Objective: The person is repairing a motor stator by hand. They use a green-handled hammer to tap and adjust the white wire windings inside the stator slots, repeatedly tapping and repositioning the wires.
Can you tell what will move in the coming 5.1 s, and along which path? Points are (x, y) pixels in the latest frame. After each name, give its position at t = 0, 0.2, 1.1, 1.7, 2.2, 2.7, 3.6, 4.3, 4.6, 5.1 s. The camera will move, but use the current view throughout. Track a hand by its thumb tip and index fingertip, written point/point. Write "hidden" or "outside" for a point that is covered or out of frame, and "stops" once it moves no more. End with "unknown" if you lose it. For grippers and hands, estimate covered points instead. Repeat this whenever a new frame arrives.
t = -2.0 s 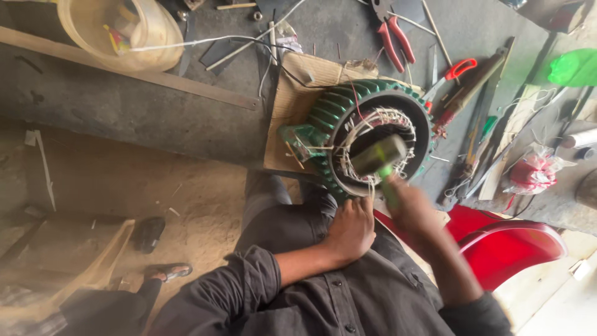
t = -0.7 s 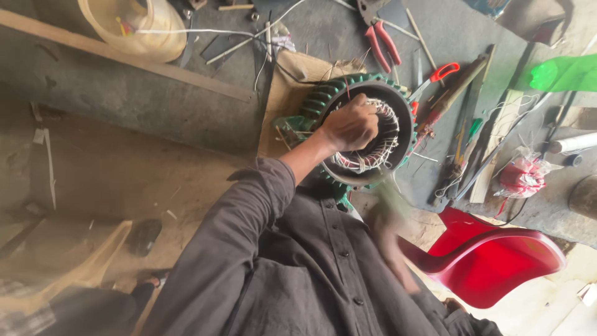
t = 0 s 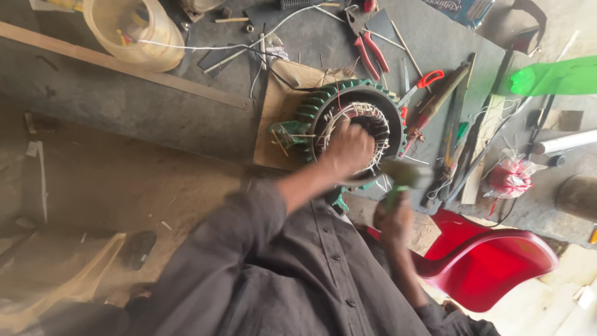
green-handled hammer: (401, 184) (447, 139) (382, 141) (389, 157) (372, 153) (368, 146) (441, 148) stops
white lacing string: (359, 172) (357, 179) (351, 174) (347, 169) (349, 167) (350, 166) (348, 189) (346, 178) (340, 178) (336, 176)
left hand: (366, 152)/(361, 149) (363, 208)/(354, 193) (369, 213)/(349, 185) (372, 204)/(344, 181) (377, 204)/(347, 178) (377, 202)/(348, 179) (377, 244)/(366, 224) (353, 238)/(335, 201) (319, 156)/(311, 131) (316, 140)/(324, 95)
right hand: (404, 190)/(388, 197) (447, 156)/(428, 166) (382, 157)/(376, 161) (380, 165)/(375, 157) (376, 162)/(377, 168) (386, 134)/(379, 155) (327, 158)/(326, 176) (368, 122)/(371, 141) (360, 125)/(362, 140) (348, 109)/(354, 131)

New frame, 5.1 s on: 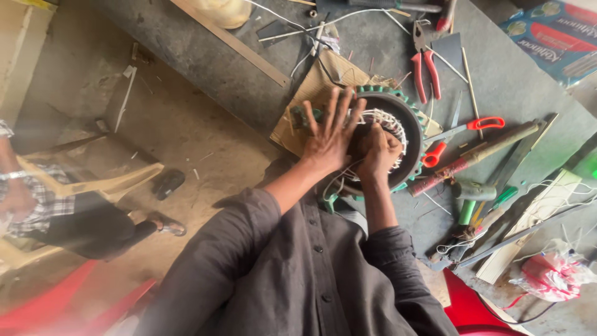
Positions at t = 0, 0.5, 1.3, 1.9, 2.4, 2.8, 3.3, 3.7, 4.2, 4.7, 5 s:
white lacing string: (341, 179) (338, 177) (323, 199) (355, 185) (351, 182) (345, 181) (341, 185) (350, 181) (363, 158) (374, 190) (361, 181)
left hand: (339, 140)/(360, 96) (347, 145)/(354, 88) (367, 174)/(360, 107) (370, 177)/(360, 104) (367, 176)/(364, 106) (365, 170)/(363, 104) (367, 171)/(364, 103) (368, 175)/(367, 105) (365, 172)/(372, 109) (364, 169)/(361, 158) (363, 170)/(360, 161)
right hand: (378, 119)/(376, 142) (376, 117)/(370, 132) (307, 240)/(325, 209) (360, 163)/(372, 170) (349, 152)/(359, 157) (371, 127)/(372, 132) (345, 180)/(356, 149) (382, 143)/(365, 164) (422, 128)/(379, 145) (387, 223)/(385, 216) (370, 199)/(391, 191)

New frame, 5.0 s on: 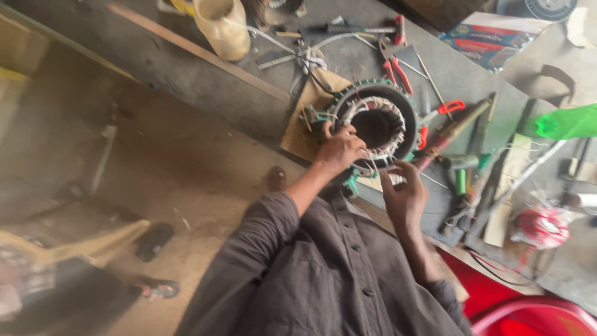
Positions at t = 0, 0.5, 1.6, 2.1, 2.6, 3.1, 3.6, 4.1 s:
white lacing string: (371, 164) (367, 173) (366, 164) (361, 168) (359, 166) (366, 164) (362, 176) (375, 213)
left hand: (369, 157)/(365, 151) (366, 159)/(367, 152) (368, 153)/(349, 102) (350, 131)/(341, 100) (348, 129)/(347, 98) (371, 156)/(340, 102) (375, 155)/(346, 104) (375, 163)/(358, 108)
right hand: (384, 177)/(399, 167) (381, 169)/(380, 175) (375, 103)/(375, 123) (353, 115)/(358, 135) (359, 114)/(362, 135) (352, 172)/(363, 184) (351, 196)/(358, 202) (416, 292)/(404, 265)

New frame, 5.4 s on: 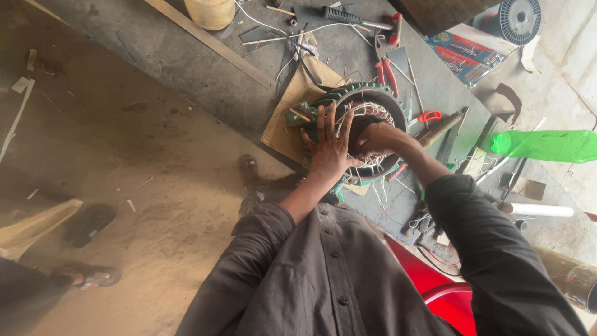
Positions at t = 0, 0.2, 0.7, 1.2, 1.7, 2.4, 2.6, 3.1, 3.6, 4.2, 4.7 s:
white lacing string: (356, 172) (354, 170) (358, 160) (357, 165) (358, 166) (352, 164) (362, 159) (337, 175) (335, 175) (349, 166) (352, 169)
left hand: (362, 166)/(353, 107) (361, 165)/(352, 107) (362, 165)/(354, 109) (359, 160)/(357, 119) (362, 162)/(350, 148) (359, 166)/(349, 153) (356, 165)/(347, 158) (346, 165)/(335, 156) (347, 165)/(336, 154) (354, 165)/(343, 156) (356, 165)/(346, 149)
right hand: (356, 158)/(351, 150) (357, 154)/(357, 151) (375, 136)/(375, 128) (395, 124)/(385, 128) (371, 118)/(365, 131) (359, 147)/(356, 136) (374, 172)/(376, 164) (337, 190)/(330, 187) (331, 193)/(327, 192) (359, 151)/(366, 150) (353, 123)/(353, 148)

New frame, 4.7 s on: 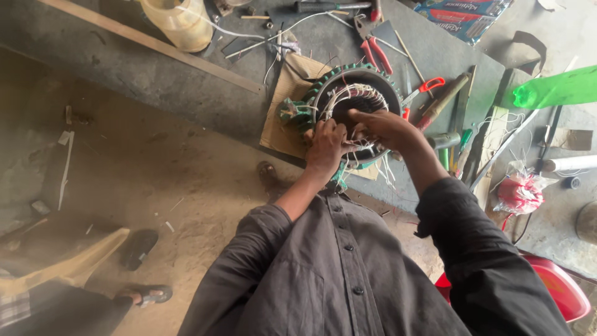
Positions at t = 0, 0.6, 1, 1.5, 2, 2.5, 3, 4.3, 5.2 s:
white lacing string: (353, 154) (350, 155) (347, 175) (356, 157) (350, 155) (369, 128) (365, 177) (355, 154) (355, 153)
left hand: (357, 150)/(344, 135) (357, 150)/(341, 133) (355, 149)/(342, 133) (358, 148)/(343, 131) (359, 147)/(343, 125) (359, 148)/(348, 131) (358, 148)/(353, 142) (347, 137)/(348, 135) (359, 146)/(350, 143)
right hand: (344, 108)/(350, 132) (358, 108)/(351, 129) (365, 182)/(370, 175) (382, 151)/(378, 139) (346, 125)/(352, 134) (403, 105)/(390, 123) (393, 201)/(376, 200) (376, 104)/(358, 117) (344, 165)/(351, 175)

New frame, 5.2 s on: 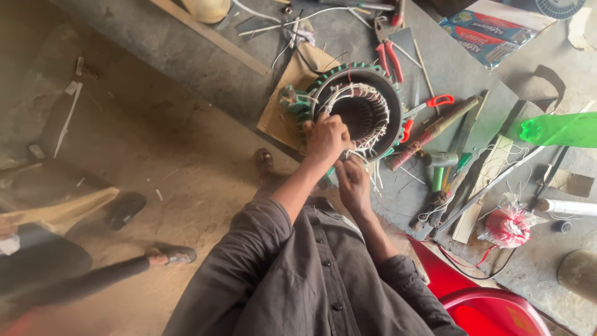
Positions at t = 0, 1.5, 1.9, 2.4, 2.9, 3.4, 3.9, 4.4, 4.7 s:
white lacing string: (349, 154) (350, 156) (349, 158) (357, 149) (348, 149) (361, 146) (369, 161) (362, 193) (362, 193)
left hand: (355, 147)/(346, 143) (356, 149)/(346, 114) (355, 147)/(346, 116) (353, 146)/(343, 111) (350, 145)/(342, 112) (348, 144)/(345, 117) (352, 147)/(351, 125) (357, 152)/(354, 142) (349, 154)/(350, 149)
right hand: (336, 163)/(342, 174) (339, 124)/(343, 132) (351, 140)/(360, 142) (372, 134)/(360, 141) (367, 130)/(358, 141) (403, 124)/(374, 143) (422, 158)/(388, 172) (361, 216)/(353, 218) (394, 229)/(409, 190)

